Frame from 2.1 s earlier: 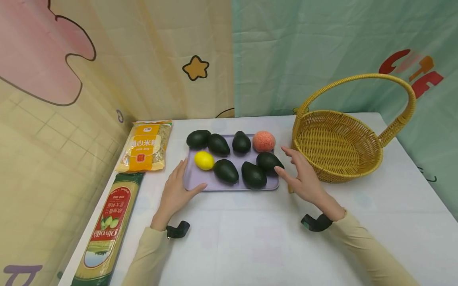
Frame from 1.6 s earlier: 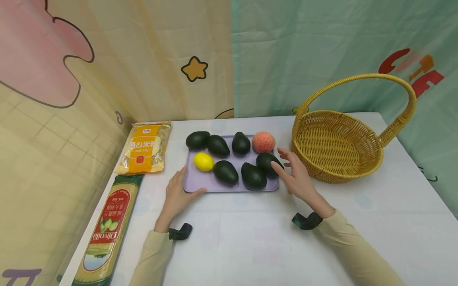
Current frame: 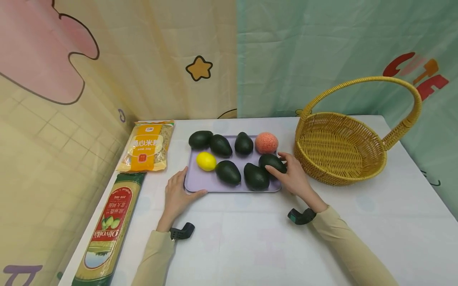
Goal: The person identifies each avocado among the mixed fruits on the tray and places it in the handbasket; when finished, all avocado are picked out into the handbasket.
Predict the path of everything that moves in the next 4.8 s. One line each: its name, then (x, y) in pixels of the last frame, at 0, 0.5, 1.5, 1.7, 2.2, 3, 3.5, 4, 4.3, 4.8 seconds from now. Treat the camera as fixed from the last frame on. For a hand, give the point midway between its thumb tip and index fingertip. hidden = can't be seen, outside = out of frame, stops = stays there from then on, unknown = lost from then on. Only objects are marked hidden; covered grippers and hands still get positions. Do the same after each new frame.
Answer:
dark green avocado: (272, 164) (272, 164) (274, 163) (275, 162) (276, 158) (285, 155) (311, 151) (336, 146) (343, 137) (341, 124)
right hand: (272, 160) (271, 160) (273, 159) (274, 158) (275, 154) (285, 153) (311, 147) (337, 141) (345, 133) (342, 119)

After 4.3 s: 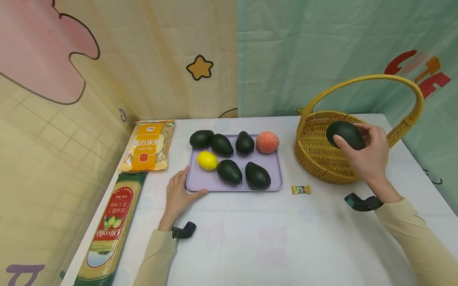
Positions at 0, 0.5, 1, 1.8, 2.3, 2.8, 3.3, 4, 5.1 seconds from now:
dark green avocado: (345, 136) (342, 123) (338, 124) (332, 129) (333, 129) (334, 131) stops
right hand: (346, 132) (343, 118) (339, 118) (335, 123) (337, 123) (337, 124) (337, 125) (337, 125) (332, 127)

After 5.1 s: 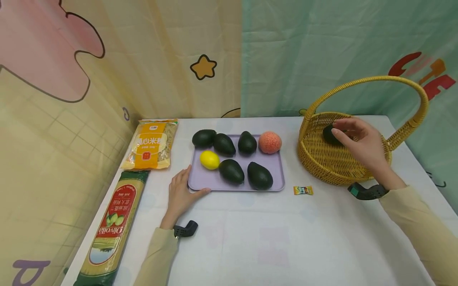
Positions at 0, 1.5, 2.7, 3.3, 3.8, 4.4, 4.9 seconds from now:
dark green avocado: (260, 176) (260, 176) (259, 176) (259, 176) (259, 175) (261, 171) (263, 166)
right hand: (335, 128) (259, 170) (252, 176) (252, 177) (252, 176) (254, 172) (256, 167)

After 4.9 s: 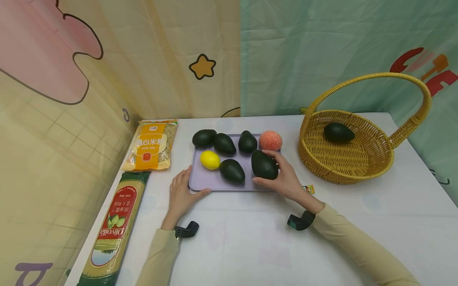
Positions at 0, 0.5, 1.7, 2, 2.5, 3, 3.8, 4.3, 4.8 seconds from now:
dark green avocado: (264, 165) (267, 159) (291, 147) (305, 144) (330, 142) (349, 139) (364, 135) (363, 137) (358, 143)
right hand: (257, 167) (260, 160) (287, 146) (302, 142) (327, 137) (348, 136) (365, 134) (361, 136) (358, 142)

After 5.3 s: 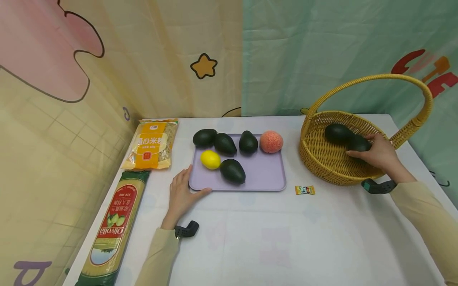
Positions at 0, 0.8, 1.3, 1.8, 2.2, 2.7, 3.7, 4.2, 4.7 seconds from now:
right hand: (360, 144) (360, 147) (360, 147) (363, 146) (365, 144) (366, 141) (341, 141) (295, 153) (264, 163)

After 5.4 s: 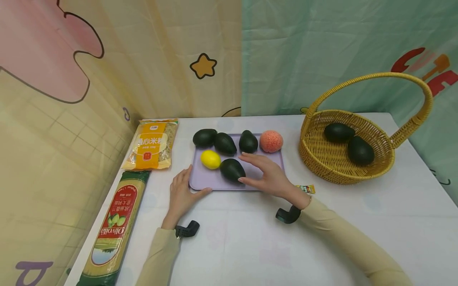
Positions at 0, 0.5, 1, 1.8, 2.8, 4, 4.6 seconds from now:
dark green avocado: (233, 171) (233, 171) (233, 171) (233, 170) (239, 173) (257, 157) (275, 146)
right hand: (239, 170) (230, 173) (228, 173) (226, 172) (232, 174) (254, 153) (276, 144)

